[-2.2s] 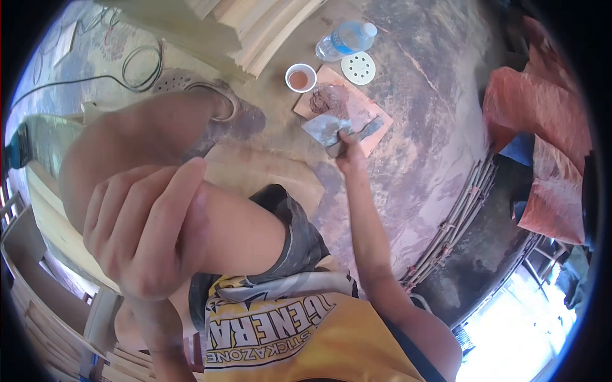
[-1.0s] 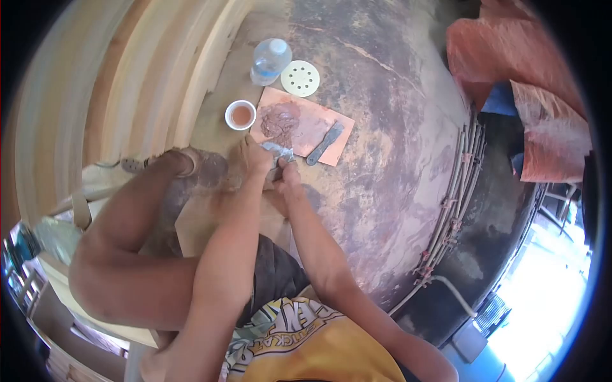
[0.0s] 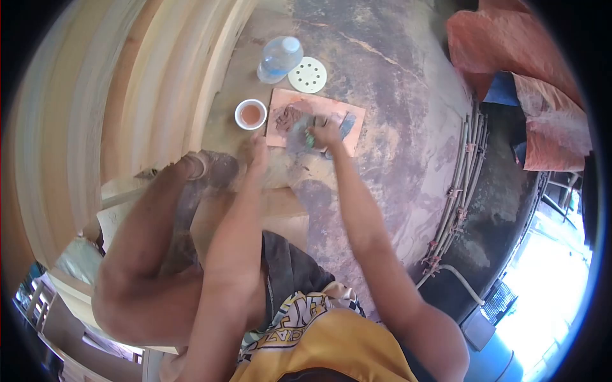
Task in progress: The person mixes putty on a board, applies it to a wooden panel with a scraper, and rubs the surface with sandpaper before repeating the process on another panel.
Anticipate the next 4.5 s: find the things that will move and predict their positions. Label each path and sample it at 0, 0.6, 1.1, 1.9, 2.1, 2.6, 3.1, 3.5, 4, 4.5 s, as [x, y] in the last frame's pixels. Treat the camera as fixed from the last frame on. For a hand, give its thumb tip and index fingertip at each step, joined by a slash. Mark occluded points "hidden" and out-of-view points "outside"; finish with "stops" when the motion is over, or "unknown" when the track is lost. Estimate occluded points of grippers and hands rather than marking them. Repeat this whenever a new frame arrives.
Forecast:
wide metal scraper: [301, 137] [311, 134] [314, 156] [313, 119] [320, 127] [301, 147] [302, 122] [301, 116] [288, 110] [293, 116]
left hand: [260, 132]/[260, 131] [269, 154]/[267, 153] [307, 239]/[292, 246] [257, 356]/[257, 340] [257, 358]/[258, 341] [254, 357]/[258, 339] [260, 354]/[263, 335] [259, 353]/[262, 334] [258, 351]/[259, 326] [257, 348]/[253, 318]
right hand: [307, 126]/[313, 122] [309, 151]/[299, 135] [321, 146]/[321, 141] [305, 135]/[296, 122] [316, 139]/[305, 126] [310, 135]/[310, 131] [306, 138]/[296, 126] [309, 136]/[293, 130] [299, 112]/[282, 112] [306, 113]/[294, 118]

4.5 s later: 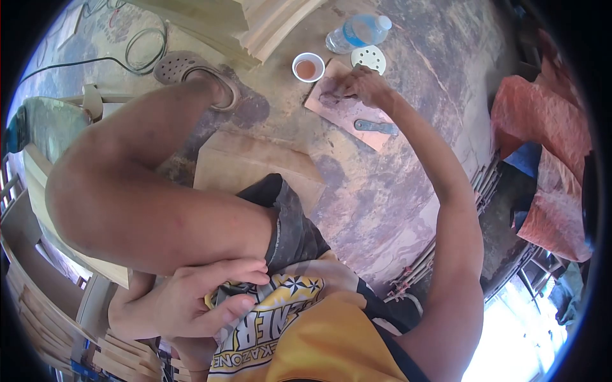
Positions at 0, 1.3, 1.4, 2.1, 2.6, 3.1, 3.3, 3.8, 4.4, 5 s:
wide metal scraper: [344, 89] [348, 94] [344, 95] [342, 125] [335, 116] [333, 112] [332, 112] [334, 116] [336, 122] [329, 124]
narrow putty knife: [375, 126] [375, 126] [375, 126] [375, 126] [376, 125] [391, 123] [380, 138] [354, 124] [358, 105] [356, 98]
left hand: [254, 305]/[258, 264] [243, 295]/[262, 260] [243, 296]/[263, 260] [348, 130]/[347, 137] [338, 122]/[336, 125] [334, 120]/[335, 123] [334, 121]/[335, 123] [336, 127]/[338, 127] [336, 134]/[336, 137] [330, 132]/[333, 134]
right hand: [358, 92]/[344, 92] [355, 96]/[340, 91] [357, 99]/[341, 94] [362, 129]/[355, 129] [369, 120]/[372, 132] [382, 131]/[384, 134] [383, 145]/[382, 138] [360, 130]/[356, 125] [361, 107]/[360, 107] [367, 103]/[365, 101]

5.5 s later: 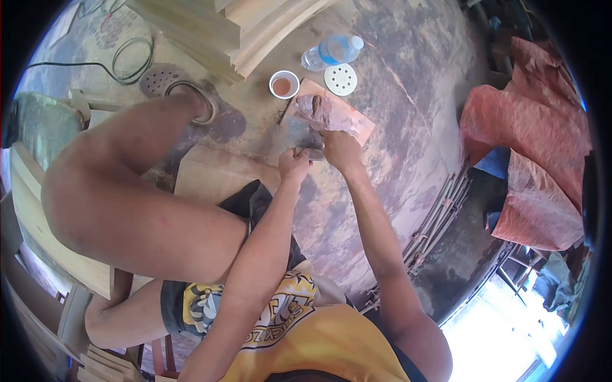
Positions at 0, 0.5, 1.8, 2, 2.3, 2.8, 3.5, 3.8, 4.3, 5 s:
wide metal scraper: [302, 137] [301, 132] [308, 132] [311, 134] [309, 128] [307, 126] [308, 141] [330, 144] [341, 141] [343, 142]
narrow putty knife: [318, 132] [326, 134] [319, 125] [317, 123] [333, 128] [331, 122] [369, 131] [373, 134] [373, 137] [381, 156]
left hand: [306, 147]/[307, 150] [302, 143]/[304, 145] [311, 146]/[310, 148] [315, 152]/[313, 153] [309, 141]/[310, 145] [308, 140]/[310, 141] [292, 142]/[292, 145] [308, 128]/[311, 127] [324, 111]/[323, 111] [322, 111]/[321, 112]
right hand: [325, 139]/[321, 134] [334, 140]/[331, 136] [326, 129]/[323, 125] [325, 128]/[322, 124] [341, 133]/[337, 129] [336, 130]/[333, 127] [371, 121]/[360, 120] [377, 122]/[360, 123] [377, 139]/[361, 134] [388, 157]/[384, 150]

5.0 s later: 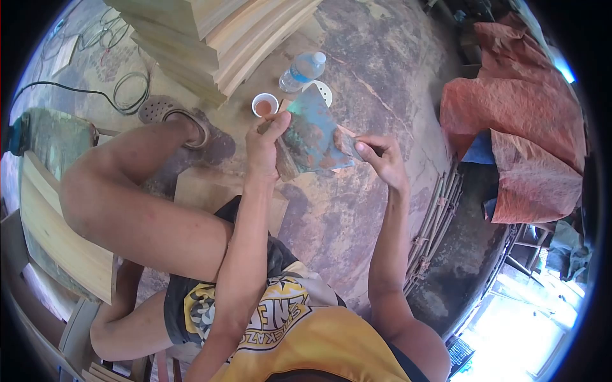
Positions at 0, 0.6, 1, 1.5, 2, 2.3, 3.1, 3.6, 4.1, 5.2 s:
wide metal scraper: [310, 135] [308, 122] [164, 182] [43, 306] hidden hidden [9, 211] hidden hidden [13, 198]
narrow putty knife: [348, 144] [332, 163] hidden hidden hidden hidden hidden hidden hidden hidden
light wooden panel: [59, 234] [59, 234] [59, 234] [59, 234] [62, 242] [73, 262] [70, 244] [54, 275] [51, 265] [60, 244]
left hand: [288, 111]/[289, 114] [276, 113]/[274, 109] [145, 230]/[138, 185] [75, 321]/[64, 296] [103, 277]/[105, 271] [96, 317]/[101, 313] [66, 299]/[66, 293] [84, 266]/[64, 249] [69, 251]/[48, 231] [34, 230]/[33, 231]
right hand: [354, 144]/[352, 141] [328, 145]/[329, 141] [272, 185]/[282, 140] unknown

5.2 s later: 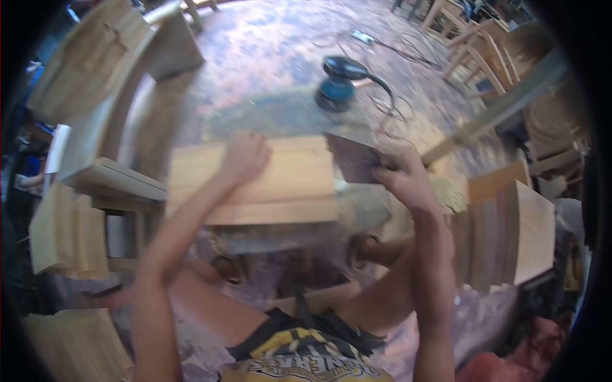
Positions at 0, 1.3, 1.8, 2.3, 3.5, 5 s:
wide metal scraper: [357, 159] [324, 189] [322, 170] [326, 162] [364, 149] [426, 188]
left hand: [266, 145]/[259, 140] [267, 144]/[260, 137] [267, 144]/[260, 139] [268, 145]/[261, 139] [273, 145]/[266, 138] [323, 236]/[327, 227]
right hand: [373, 169]/[364, 149] [349, 201]/[324, 179] [346, 178]/[320, 165] [348, 170]/[324, 161] [371, 145]/[359, 126] [433, 201]/[431, 176]

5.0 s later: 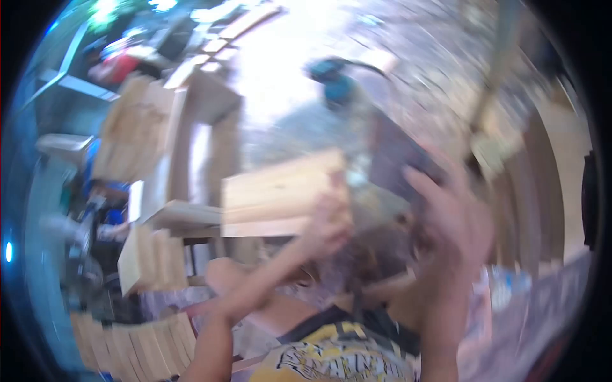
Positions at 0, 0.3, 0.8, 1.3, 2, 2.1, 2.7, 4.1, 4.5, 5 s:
wide metal scraper: [402, 158] [380, 156] [388, 156] [333, 205] [290, 212] [278, 207] [288, 206] [317, 223] [327, 216] [312, 241]
light wooden panel: [284, 196] [270, 205] [275, 205] [256, 213] [247, 225] [249, 224] [245, 223] [261, 223] [262, 224] [267, 218]
left hand: [347, 230]/[349, 221] [334, 223]/[331, 198] [340, 245]/[343, 228] [295, 249]/[276, 222] [289, 264]/[261, 243] [291, 263]/[264, 242] [288, 260]/[259, 241] [304, 263]/[283, 246] [304, 262]/[281, 248] [307, 258]/[287, 243]
right hand: [410, 170]/[408, 141] [397, 161]/[397, 134] [403, 160]/[407, 134] [342, 218]/[333, 199] [304, 231]/[288, 202] [300, 232]/[280, 203] [295, 237]/[274, 204] [355, 236]/[293, 209] [355, 237]/[297, 207] [345, 255]/[303, 222]

